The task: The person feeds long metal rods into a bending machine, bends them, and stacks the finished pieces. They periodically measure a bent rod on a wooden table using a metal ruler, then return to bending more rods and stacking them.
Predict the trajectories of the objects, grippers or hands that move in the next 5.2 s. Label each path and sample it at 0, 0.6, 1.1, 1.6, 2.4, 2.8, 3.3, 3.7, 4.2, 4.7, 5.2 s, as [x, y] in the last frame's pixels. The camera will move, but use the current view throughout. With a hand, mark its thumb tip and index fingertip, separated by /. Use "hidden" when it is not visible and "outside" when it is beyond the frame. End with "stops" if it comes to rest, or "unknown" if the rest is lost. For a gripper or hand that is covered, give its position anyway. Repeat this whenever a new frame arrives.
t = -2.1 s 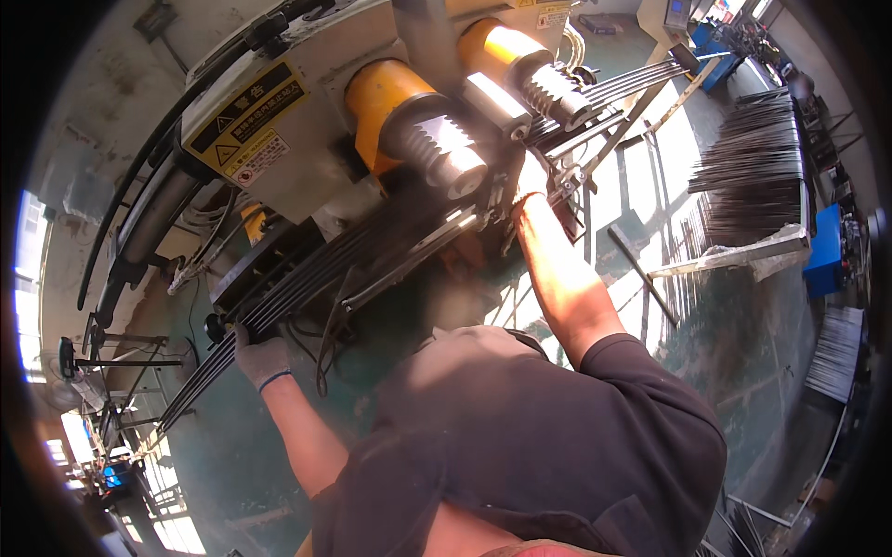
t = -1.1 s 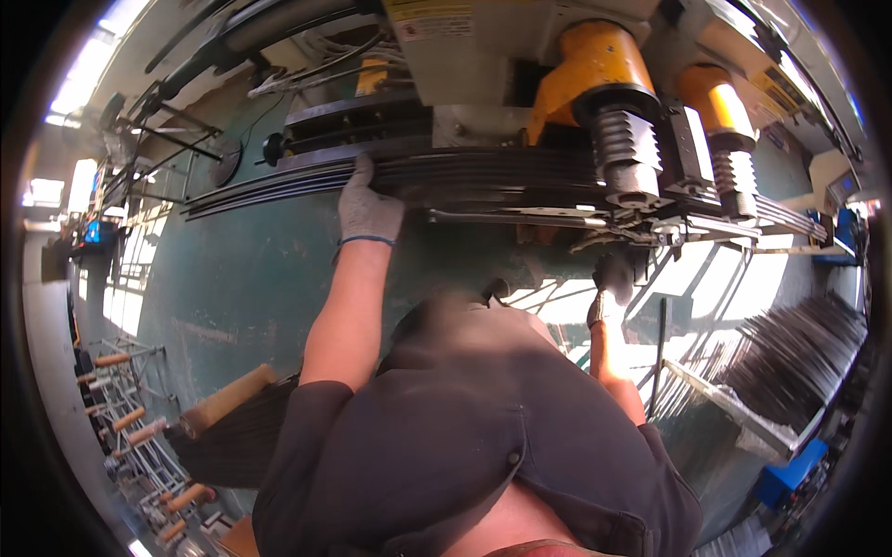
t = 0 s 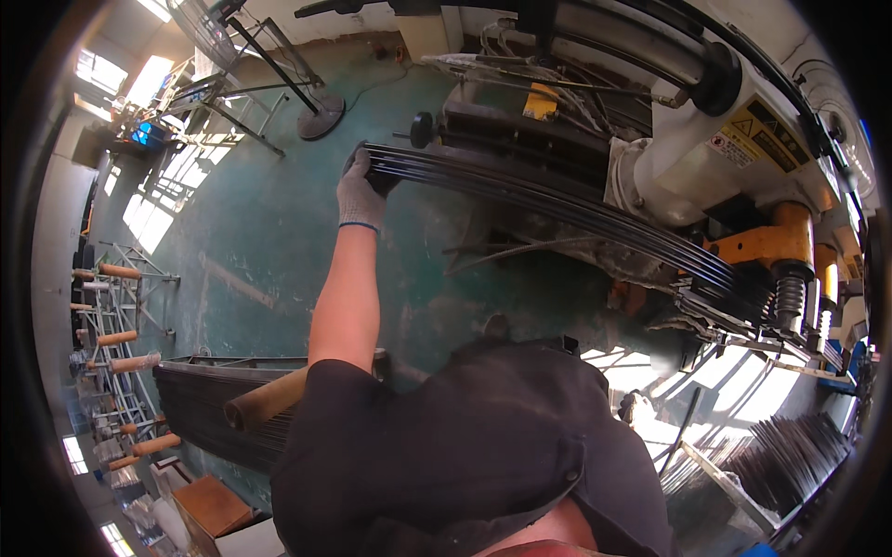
bundle of long black metal rods: [725, 278] [734, 286] [731, 316] [731, 316] [731, 316] [731, 316] [765, 308] [766, 308] [754, 302] stops
left hand: [361, 151]/[368, 143] [359, 155]/[366, 143] [365, 193]/[384, 185] [561, 257]/[564, 257] [574, 299]/[573, 301] [557, 258]/[556, 259] [637, 162]/[660, 149] [861, 195]/[842, 146] unknown
right hand: [643, 372]/[637, 376] [630, 379]/[625, 382] [629, 367]/[625, 364] [675, 357]/[672, 361] [635, 416]/[628, 422] [660, 381]/[657, 383] [765, 332]/[765, 326] [783, 297]/[773, 282] [795, 299]/[795, 295] [783, 296]/[785, 288] [777, 288]/[778, 279]

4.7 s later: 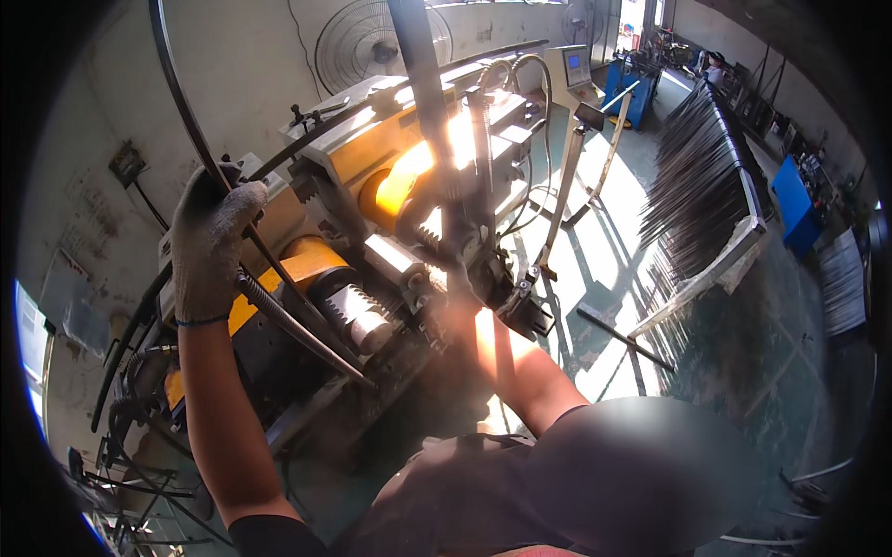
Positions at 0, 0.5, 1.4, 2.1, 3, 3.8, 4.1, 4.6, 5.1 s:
bundle of long black metal rods: [418, 299] [418, 299] [414, 299] [411, 303] [429, 312] [773, 252] [751, 227] [743, 187] hidden
left hand: [254, 186]/[245, 184] [255, 181]/[245, 182] [220, 184]/[211, 174] [204, 203]/[195, 194] [177, 258]/[165, 246] [583, 410]/[584, 406] [652, 347]/[643, 342] [643, 393]/[631, 392] [632, 488]/[621, 488]
right hand: [416, 264]/[414, 254] [410, 267]/[406, 259] [411, 278]/[409, 266] [417, 274]/[411, 272] [435, 270]/[428, 270] [763, 239]/[766, 241] [754, 217]/[758, 216] [753, 194]/[759, 188] [654, 377]/[651, 367]

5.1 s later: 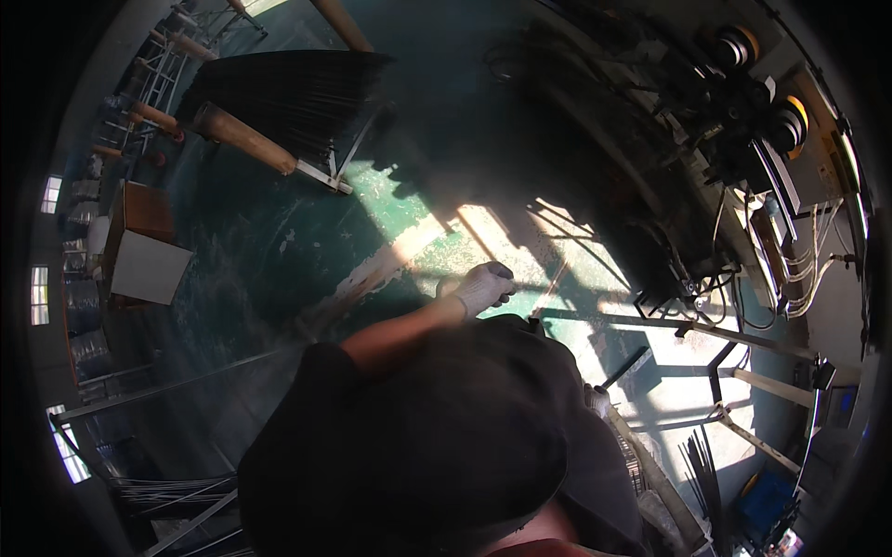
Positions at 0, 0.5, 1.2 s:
left hand: [513, 287]/[512, 279] [341, 251]/[340, 246] [269, 196]/[271, 197]
right hand: [585, 386]/[592, 389] [509, 208]/[523, 198] [344, 124]/[354, 92]

